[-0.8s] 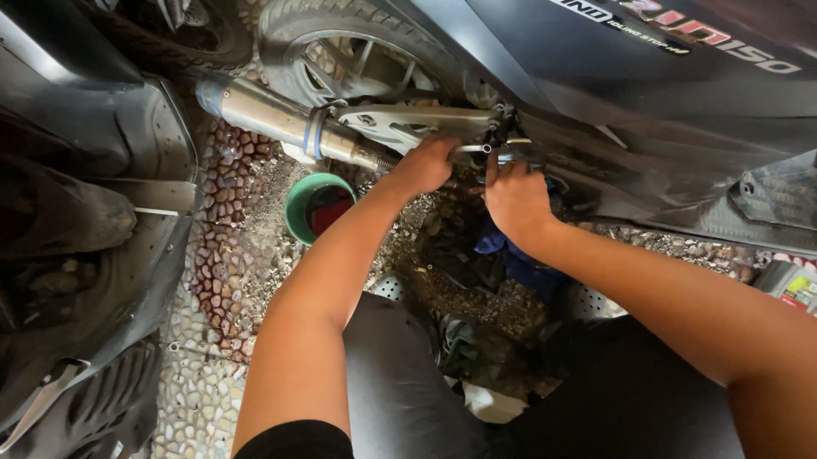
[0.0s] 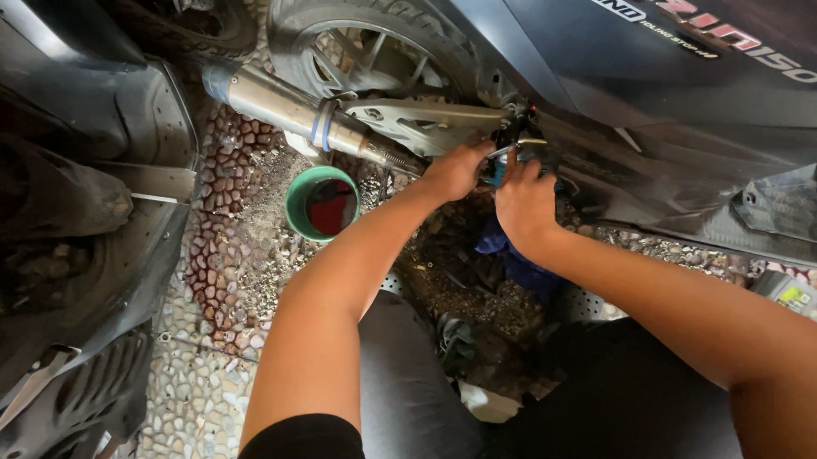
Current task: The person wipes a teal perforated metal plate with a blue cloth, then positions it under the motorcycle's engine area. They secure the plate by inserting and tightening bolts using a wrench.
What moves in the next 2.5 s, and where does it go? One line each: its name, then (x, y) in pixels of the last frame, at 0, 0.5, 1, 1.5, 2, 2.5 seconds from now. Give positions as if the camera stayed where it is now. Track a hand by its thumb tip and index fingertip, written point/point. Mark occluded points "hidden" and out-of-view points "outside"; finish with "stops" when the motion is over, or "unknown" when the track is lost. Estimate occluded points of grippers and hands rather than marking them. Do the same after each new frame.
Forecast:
left hand: (475, 168)/(494, 148) (478, 173)/(494, 151) (478, 169)/(490, 151) (478, 163)/(492, 147) (487, 160)/(498, 150) (488, 137)/(494, 130)
right hand: (510, 188)/(516, 150) (516, 189)/(524, 154) (515, 197)/(524, 180) (518, 193)/(530, 183) (514, 190)/(526, 178) (515, 192)/(525, 197)

